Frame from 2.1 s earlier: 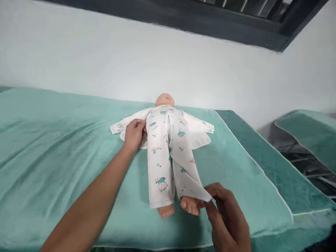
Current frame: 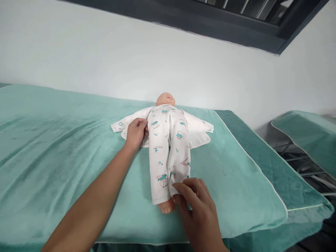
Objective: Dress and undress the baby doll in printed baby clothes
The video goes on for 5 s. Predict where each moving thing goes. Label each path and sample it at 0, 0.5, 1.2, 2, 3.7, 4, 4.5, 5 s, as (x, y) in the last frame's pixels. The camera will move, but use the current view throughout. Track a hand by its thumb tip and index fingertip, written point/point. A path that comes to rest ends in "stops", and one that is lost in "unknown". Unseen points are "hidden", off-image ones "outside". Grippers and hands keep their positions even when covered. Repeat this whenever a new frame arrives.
baby doll: (167, 122) (167, 122) (167, 122) (167, 122) (169, 123) (168, 124) (169, 126) (173, 127)
left hand: (148, 122)/(148, 124) (147, 122)/(148, 124) (148, 122)/(148, 124) (147, 122)/(148, 124) (161, 144)/(161, 136) (155, 149)/(156, 145) (141, 151)/(144, 156) (136, 152)/(140, 159)
right hand: (181, 191)/(174, 188) (194, 206)/(188, 201) (181, 200)/(168, 190) (177, 211)/(167, 210) (176, 150)/(172, 148) (176, 149)/(172, 143) (180, 154)/(177, 154) (186, 155)/(185, 160)

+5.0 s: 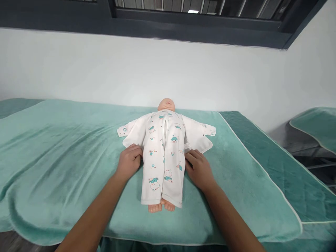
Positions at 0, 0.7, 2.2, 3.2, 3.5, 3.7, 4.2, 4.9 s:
white printed baby shirt: (188, 131) (188, 134) (168, 123) (169, 135) stops
left hand: (137, 155)/(140, 160) (131, 147)/(135, 146) (165, 140)/(170, 139) (167, 111)/(167, 112) (165, 107)/(164, 109) (168, 105)/(167, 106) (169, 107)/(168, 108) (168, 110)/(166, 109)
right hand: (183, 157)/(183, 162) (206, 139)/(211, 142) (170, 113)/(167, 110) (169, 112)/(174, 115) (171, 112)/(173, 115) (172, 107)/(173, 110) (169, 108)/(169, 109) (167, 113)/(169, 108)

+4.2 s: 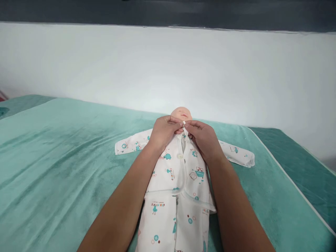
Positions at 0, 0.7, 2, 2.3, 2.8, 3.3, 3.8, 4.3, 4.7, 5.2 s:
left hand: (184, 123)/(182, 123) (183, 128)/(179, 126) (189, 139)/(186, 140) (188, 143)/(183, 139) (188, 146)/(185, 139) (182, 148)/(182, 140) (181, 148)/(186, 140) (178, 146)/(184, 139) (181, 144)/(183, 140) (182, 143)/(180, 142)
right hand: (185, 125)/(184, 125) (181, 132)/(184, 124) (190, 144)/(188, 140) (187, 146)/(185, 141) (185, 151)/(181, 144) (182, 153)/(184, 137) (182, 152)/(183, 136) (187, 147)/(186, 142) stops

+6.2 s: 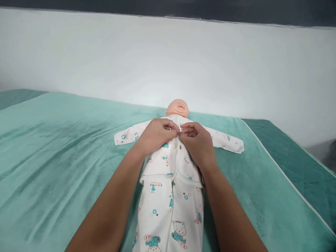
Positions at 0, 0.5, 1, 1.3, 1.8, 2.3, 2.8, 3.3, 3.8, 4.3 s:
left hand: (177, 132)/(179, 132) (179, 132)/(180, 132) (180, 132)/(180, 132) (180, 132)/(180, 132) (176, 132)/(179, 131) (180, 129)/(178, 132) (180, 129)/(180, 131) (180, 128)/(178, 125) (178, 129)/(176, 125) (177, 125)/(176, 125)
right hand: (181, 134)/(182, 128) (182, 135)/(182, 128) (183, 135)/(185, 130) (182, 135)/(185, 131) (184, 137)/(185, 130) (187, 136)/(186, 129) (185, 132)/(183, 129) (182, 131)/(182, 128) (179, 132)/(180, 135) (184, 131)/(186, 133)

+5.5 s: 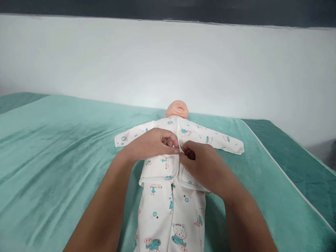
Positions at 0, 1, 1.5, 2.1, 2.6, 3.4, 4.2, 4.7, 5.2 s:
left hand: (179, 151)/(176, 152) (182, 145)/(177, 145) (183, 150)/(177, 144) (176, 148)/(176, 143) (169, 152)/(174, 145) (168, 136)/(173, 136) (121, 141)/(122, 130) (113, 135)/(116, 124) (114, 139)/(118, 128)
right hand: (183, 154)/(192, 161) (181, 139)/(183, 154) (180, 137)/(183, 148) (181, 137)/(184, 147) (180, 137)/(185, 148) (188, 135)/(183, 135) (222, 162)/(215, 158) (236, 141)/(236, 139) (241, 142)/(243, 137)

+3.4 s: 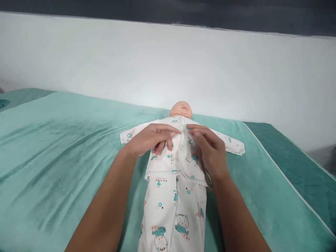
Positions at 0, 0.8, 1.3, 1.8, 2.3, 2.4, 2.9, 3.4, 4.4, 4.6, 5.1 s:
left hand: (175, 134)/(178, 135) (126, 139)/(127, 127) (119, 132)/(122, 122) (119, 136)/(124, 125) (117, 140)/(122, 129) (118, 138)/(121, 129) stops
right hand: (194, 133)/(188, 134) (224, 160)/(218, 157) (237, 143)/(238, 140) (243, 143)/(244, 139) (187, 121)/(183, 119) (183, 119)/(181, 117) (179, 120)/(177, 119) (188, 120)/(185, 116) (187, 123)/(182, 119) (187, 123)/(183, 119) (191, 124)/(184, 121)

